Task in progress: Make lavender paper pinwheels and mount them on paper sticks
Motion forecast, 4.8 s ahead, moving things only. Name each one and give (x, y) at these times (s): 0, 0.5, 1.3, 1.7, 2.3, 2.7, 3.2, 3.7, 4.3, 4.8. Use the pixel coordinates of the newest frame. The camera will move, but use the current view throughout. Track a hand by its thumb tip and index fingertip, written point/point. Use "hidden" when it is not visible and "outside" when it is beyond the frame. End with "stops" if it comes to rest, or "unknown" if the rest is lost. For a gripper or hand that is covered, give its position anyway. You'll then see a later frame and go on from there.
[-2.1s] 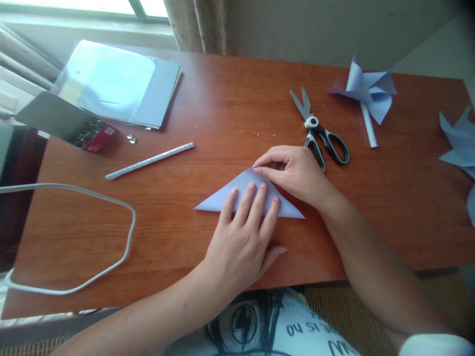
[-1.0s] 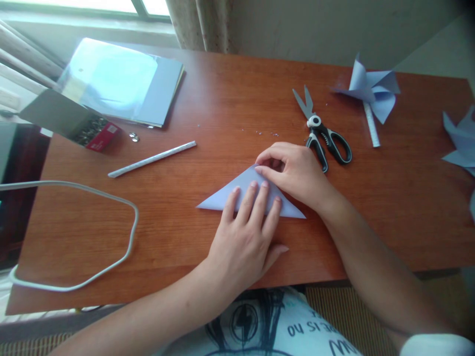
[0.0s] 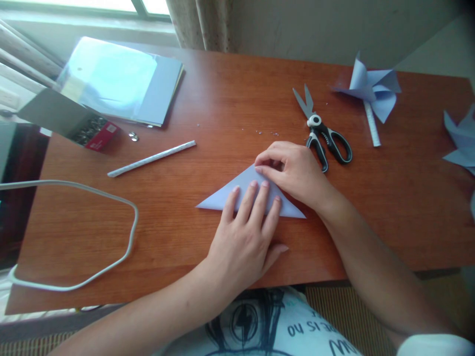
right hand: (259, 166)/(257, 171) (258, 166)/(256, 171) (258, 166)/(256, 170) (258, 166)/(256, 169) (258, 166)/(255, 169) (259, 166)/(256, 168) (260, 166)/(257, 168) (292, 239)/(284, 217) (284, 244)/(284, 218) (285, 241)/(284, 219)

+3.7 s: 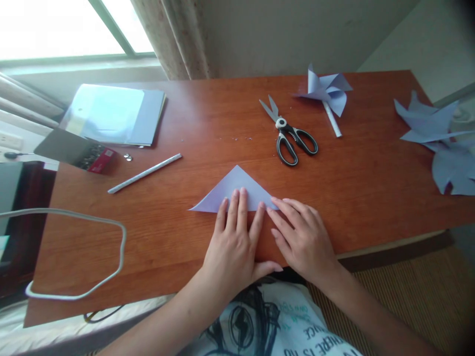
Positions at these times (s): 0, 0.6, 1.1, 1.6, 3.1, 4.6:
square lavender paper sheet: (237, 193) (237, 195) (237, 194) (235, 197) (237, 209) (232, 196)
left hand: (283, 270)/(263, 204) (220, 272)/(196, 211) (215, 261)/(184, 211) (250, 256)/(236, 212) (247, 251)/(236, 212) (214, 208)/(219, 190)
right hand: (276, 228)/(266, 209) (271, 234)/(266, 210) (271, 231)/(266, 210) (269, 222)/(264, 212) (252, 199)/(250, 184) (240, 223)/(228, 206)

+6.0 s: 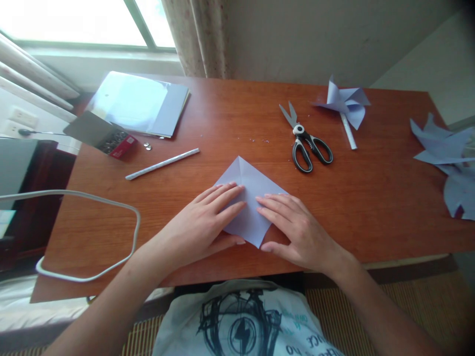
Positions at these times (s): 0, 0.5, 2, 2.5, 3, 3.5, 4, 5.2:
square lavender paper sheet: (250, 201) (246, 193) (241, 183) stops
left hand: (242, 240)/(248, 206) (239, 218)/(244, 199) (270, 222)/(262, 186) (269, 223)/(262, 187) (269, 220)/(262, 185) (268, 218)/(262, 184) (267, 221)/(268, 190) (272, 224)/(268, 190)
right hand: (261, 249)/(255, 211) (269, 214)/(262, 212) (250, 154)/(244, 156) (245, 162)/(243, 163) stops

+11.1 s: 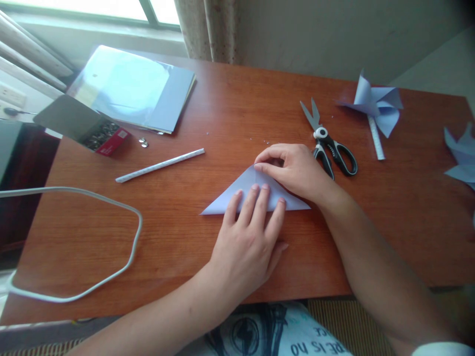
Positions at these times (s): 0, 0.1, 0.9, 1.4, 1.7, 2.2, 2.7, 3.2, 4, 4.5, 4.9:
left hand: (286, 241)/(282, 201) (286, 241)/(282, 201) (285, 241)/(282, 201) (286, 242)/(282, 202) (287, 242)/(282, 200) (289, 242)/(281, 199) (291, 231)/(270, 188) (276, 229)/(264, 194) (295, 270)/(284, 207) (298, 275)/(280, 206) (296, 273)/(278, 205)
right hand: (258, 165)/(254, 170) (258, 166)/(254, 169) (260, 164)/(256, 168) (258, 162)/(256, 166) (256, 161)/(255, 166) (257, 162)/(255, 164) (256, 160)/(252, 164) (256, 160)/(252, 164) (258, 160)/(253, 165) (297, 220)/(278, 202) (293, 238)/(292, 210)

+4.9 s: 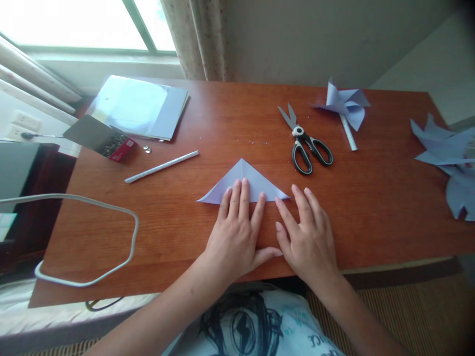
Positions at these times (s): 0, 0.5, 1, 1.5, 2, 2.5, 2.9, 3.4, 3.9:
square lavender paper sheet: (243, 186) (243, 186) (241, 186) (242, 188) (245, 189) (244, 196) (252, 207) (247, 227) (245, 222)
left hand: (283, 254)/(264, 195) (284, 255)/(265, 195) (255, 265)/(245, 203) (222, 259)/(200, 204) (235, 226)/(234, 191) (233, 218)/(226, 181) (218, 225)/(233, 210) (229, 226)/(240, 221) (228, 219)/(236, 213)

